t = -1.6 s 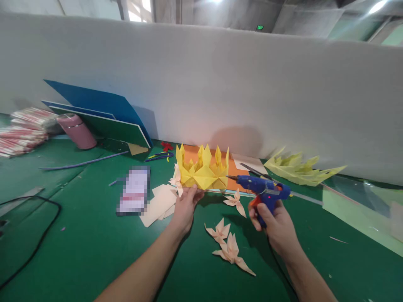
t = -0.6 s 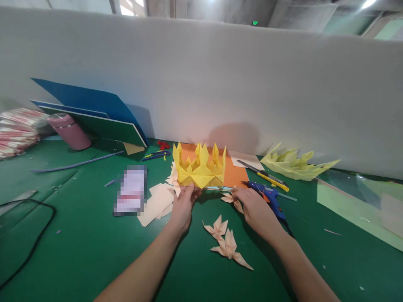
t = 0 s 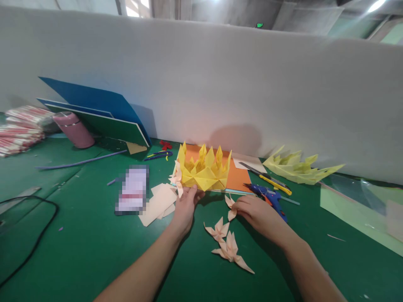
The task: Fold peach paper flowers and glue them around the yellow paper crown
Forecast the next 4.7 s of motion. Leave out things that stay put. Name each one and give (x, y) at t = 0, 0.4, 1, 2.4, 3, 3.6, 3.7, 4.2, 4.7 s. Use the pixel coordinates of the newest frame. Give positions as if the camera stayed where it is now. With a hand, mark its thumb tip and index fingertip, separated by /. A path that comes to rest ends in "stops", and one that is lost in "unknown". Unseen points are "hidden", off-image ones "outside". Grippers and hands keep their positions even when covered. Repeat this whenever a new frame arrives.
yellow paper crown: (204, 170) (203, 170) (204, 167) (204, 168) (203, 168) (203, 169) (205, 170) (215, 169) (209, 170)
peach paper flower: (232, 207) (218, 196) (204, 184) (202, 184) (202, 184) (203, 186) (203, 187) (214, 183) (213, 186)
left hand: (199, 184)/(195, 193) (201, 184)/(196, 192) (200, 184)/(198, 188) (206, 190)/(198, 188) (206, 189)/(200, 186) (208, 190)/(200, 187) (207, 189)/(201, 186) (184, 182)/(200, 181) (186, 179)/(191, 173)
right hand: (237, 208)/(233, 215) (228, 202)/(218, 201) (212, 189)/(204, 188) (208, 189)/(202, 188) (209, 190)/(202, 188) (207, 184)/(206, 181) (207, 184)/(206, 178) (218, 180)/(215, 177) (215, 183)/(215, 182)

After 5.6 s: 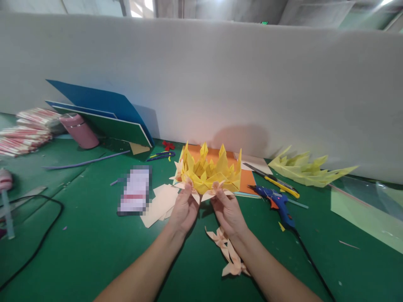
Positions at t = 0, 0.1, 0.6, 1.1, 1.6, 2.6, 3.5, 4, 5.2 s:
yellow paper crown: (211, 170) (211, 171) (212, 171) (210, 170) (210, 170) (213, 170) (212, 170) (210, 170) (216, 182)
peach paper flower: (215, 190) (216, 190) (216, 190) (216, 189) (216, 189) (216, 189) (217, 188) (208, 190) (230, 214)
left hand: (190, 179)/(189, 172) (190, 180)/(188, 171) (189, 181)/(191, 173) (190, 181)/(190, 171) (190, 183)/(189, 172) (198, 184)/(197, 173) (183, 177)/(190, 169) (176, 177)/(191, 170) (236, 221)/(231, 198)
right hand: (217, 188)/(220, 193) (218, 189)/(220, 194) (217, 189)/(220, 194) (218, 188)/(220, 191) (218, 188)/(219, 188) (218, 187)/(219, 184) (239, 179)/(225, 179) (228, 178)/(223, 176) unknown

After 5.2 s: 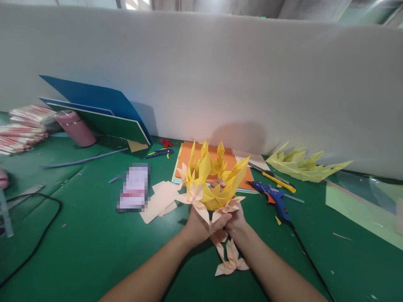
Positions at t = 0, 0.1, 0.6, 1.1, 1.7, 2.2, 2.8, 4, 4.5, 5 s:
yellow paper crown: (214, 178) (213, 177) (201, 167) (202, 167) (205, 168) stops
peach paper flower: (227, 209) (226, 205) (209, 194) (210, 194) (207, 188) (207, 187) (208, 187) (207, 190) stops
left hand: (233, 216)/(228, 194) (227, 209)/(227, 193) (212, 196)/(214, 188) (212, 195)/(213, 190) (208, 190)/(200, 177) (210, 191)/(200, 175) (210, 189)/(204, 176) (207, 189)/(200, 176) stops

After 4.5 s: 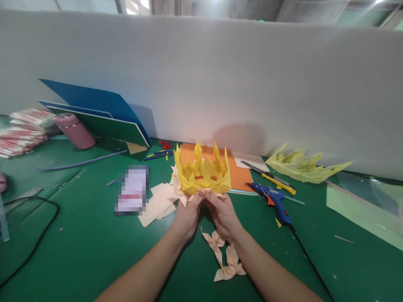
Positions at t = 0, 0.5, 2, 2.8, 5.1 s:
blue hot glue gun: (273, 196) (273, 196) (273, 196) (273, 196) (290, 193)
peach paper flower: (205, 193) (206, 193) (205, 196) (202, 194) (176, 183)
left hand: (205, 190)/(199, 177) (205, 191)/(198, 177) (206, 192)/(199, 182) (202, 190)/(199, 186) (198, 183)/(195, 180)
right hand: (207, 192)/(208, 188) (207, 192)/(209, 191) (204, 195)/(209, 194) (207, 195)/(207, 190) (292, 206)/(292, 202)

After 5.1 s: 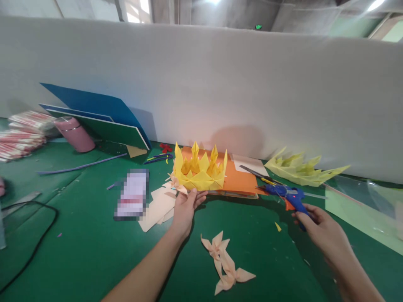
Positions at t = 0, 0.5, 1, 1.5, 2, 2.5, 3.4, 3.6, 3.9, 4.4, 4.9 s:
blue hot glue gun: (290, 197) (329, 205) (249, 203) (237, 207) (239, 209) (238, 208) (249, 206) (273, 201) (300, 203) (291, 207) (292, 211)
right hand: (292, 210)/(291, 205) (310, 211)/(319, 213) (242, 216)/(242, 220) (232, 212)/(230, 215) (234, 213)/(233, 218) (232, 213)/(233, 218) (245, 214)/(247, 208) (275, 209)/(276, 210) (305, 210)/(303, 218) (297, 212)/(300, 214) (222, 238)/(214, 248)

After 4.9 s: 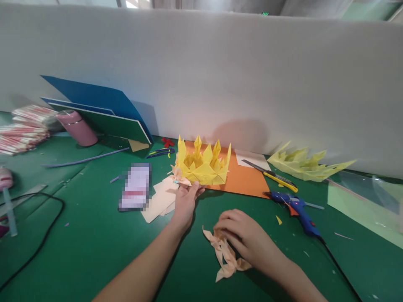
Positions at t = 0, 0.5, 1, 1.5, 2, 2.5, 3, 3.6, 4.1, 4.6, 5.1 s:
peach paper flower: (215, 238) (212, 241) (205, 232) (210, 191) (204, 182) (203, 179) (204, 177) (205, 176) (204, 177) (204, 178) (202, 180)
right hand: (223, 229)/(214, 238) (216, 241)/(216, 249) (212, 237)/(207, 246) (214, 198)/(208, 202) (208, 186)/(203, 187) (207, 187)/(200, 185) (207, 186)/(200, 184) (207, 187)/(200, 185) (208, 186)/(200, 179) stops

